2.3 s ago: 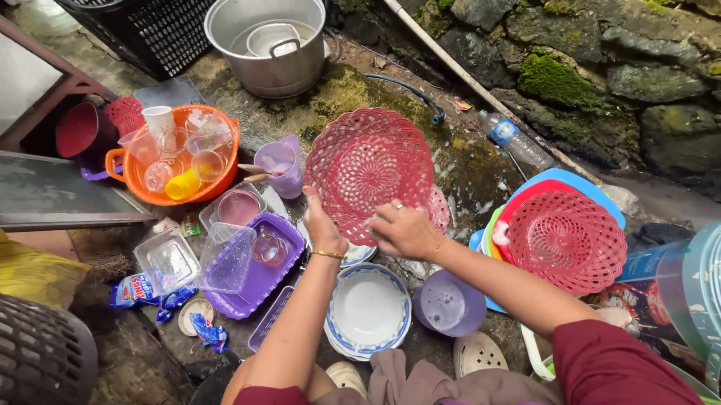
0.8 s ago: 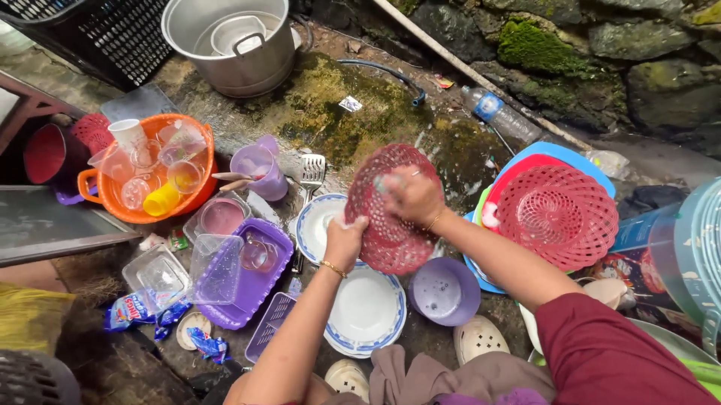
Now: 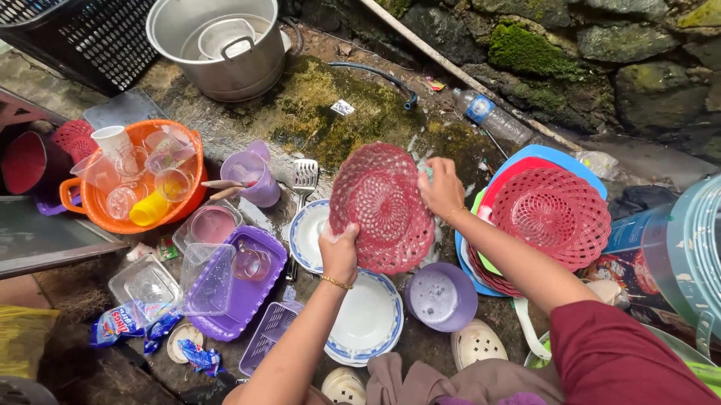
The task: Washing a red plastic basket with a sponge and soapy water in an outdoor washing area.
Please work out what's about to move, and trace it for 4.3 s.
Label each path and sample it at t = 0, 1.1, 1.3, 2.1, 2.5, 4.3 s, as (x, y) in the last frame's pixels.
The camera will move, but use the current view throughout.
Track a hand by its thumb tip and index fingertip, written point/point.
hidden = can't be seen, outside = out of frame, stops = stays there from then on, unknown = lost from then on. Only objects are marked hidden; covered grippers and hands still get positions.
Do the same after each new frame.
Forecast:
red woven plastic basket: (381, 208) (393, 212) (402, 201) (387, 160) (383, 168) (409, 143)
green scouring sponge: (426, 171) (398, 142) (362, 166) (379, 163) (370, 165) (415, 139)
left hand: (364, 223)/(354, 212) (383, 242)/(382, 227) (380, 239)/(379, 226) (381, 201)/(373, 185) (380, 208)/(369, 192) (395, 190)/(392, 183)
right hand: (420, 171)/(427, 165) (389, 145)/(397, 136) (362, 168)/(367, 159) (373, 172)/(378, 161) (364, 179)/(360, 151) unknown

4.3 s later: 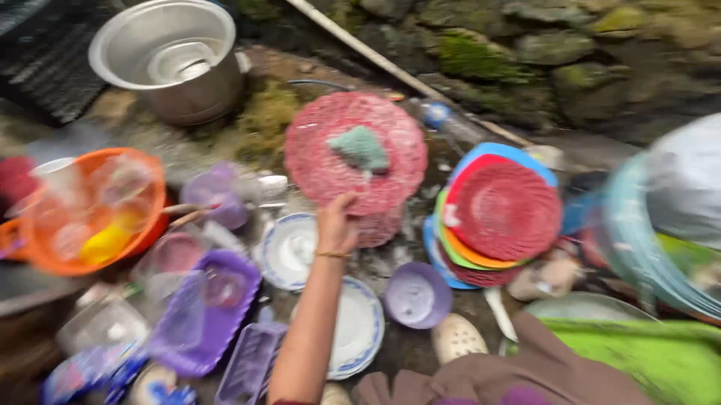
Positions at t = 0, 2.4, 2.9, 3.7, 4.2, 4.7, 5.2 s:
red woven plastic basket: (355, 154) (356, 169) (360, 166) (357, 145) (319, 160) (300, 156) (345, 168)
green scouring sponge: (359, 150) (361, 164) (366, 160) (339, 160) (309, 196) (300, 209) (301, 168)
left hand: (349, 200)/(346, 194) (356, 206)/(341, 197) (361, 205)/(345, 197) (309, 184)/(333, 181) (296, 197)/(302, 189) (263, 208)/(288, 204) (298, 203)/(315, 202)

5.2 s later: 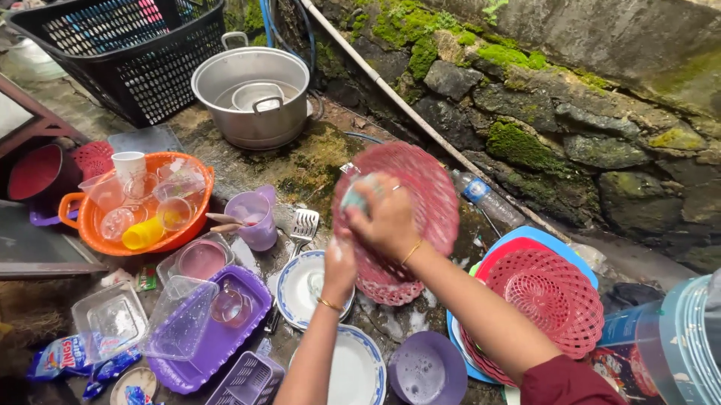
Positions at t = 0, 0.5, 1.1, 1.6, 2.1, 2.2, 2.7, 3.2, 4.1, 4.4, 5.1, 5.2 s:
red woven plastic basket: (399, 208) (389, 203) (393, 186) (358, 184) (357, 188) (375, 194) (352, 201) (348, 194) (388, 227) (391, 233) (392, 214) (378, 208)
green scouring sponge: (359, 196) (359, 198) (356, 221) (366, 247) (376, 239) (357, 250) (387, 241) (379, 263) (360, 252) (368, 241) (376, 242) (374, 255)
left hand: (346, 227)/(360, 232) (338, 217)/(349, 208) (326, 215)/(345, 212) (294, 219)/(313, 208) (297, 221)/(319, 215) (307, 223)/(326, 216) (285, 232)/(306, 226) (281, 223)/(307, 217) (343, 231)/(361, 218) (355, 236)/(366, 222) (344, 226)/(346, 211) (328, 217)/(338, 201)
right hand: (350, 209)/(359, 187) (353, 206)/(359, 184) (361, 241)/(357, 221) (360, 265)/(352, 251) (362, 260)/(359, 246) (353, 269)/(349, 254) (377, 259)/(376, 246) (371, 282)/(366, 269) (359, 256)/(355, 231) (359, 248)/(358, 229) (369, 262)/(362, 244) (375, 275)/(362, 257)

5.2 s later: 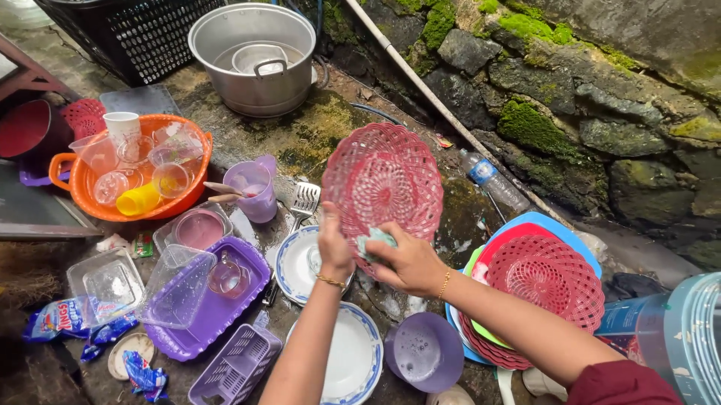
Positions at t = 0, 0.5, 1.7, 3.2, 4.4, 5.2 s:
red woven plastic basket: (382, 194) (421, 165) (525, 144) (374, 173) (277, 85) (263, 89)
green scouring sponge: (375, 242) (447, 187) (557, 196) (372, 149) (296, 138) (289, 139)
left hand: (330, 201)/(340, 185) (382, 128)/(394, 135) (440, 151)/(457, 133) (338, 136)/(340, 128) (227, 110)/(245, 122) (223, 95)/(272, 114)
right hand: (375, 261)/(363, 243) (440, 193)/(446, 178) (538, 212)/(553, 190) (366, 158)/(368, 138) (296, 170)/(293, 122) (286, 166)/(279, 121)

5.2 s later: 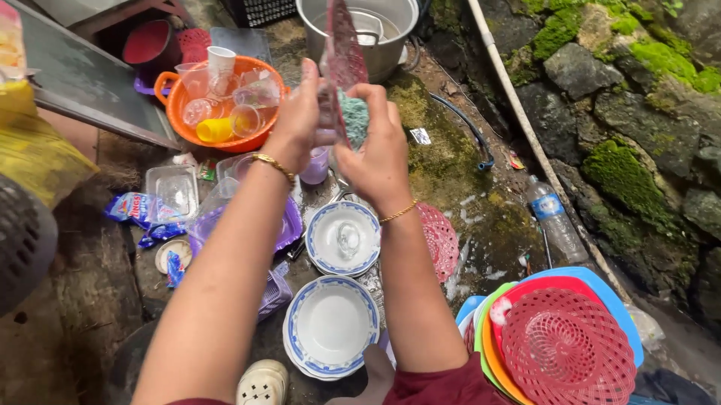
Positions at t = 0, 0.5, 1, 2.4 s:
red woven plastic basket: (344, 62) (405, 89) (441, 159) (449, 199)
green scouring sponge: (353, 117) (382, 133) (404, 209) (406, 245)
left hand: (307, 58)/(346, 87) (373, 31)/(391, 49) (373, 134)/(386, 133) (372, 183)/(394, 198)
right hand: (342, 141)/(348, 97) (383, 167)/(380, 117) (394, 220)/(396, 203) (392, 257)/(401, 249)

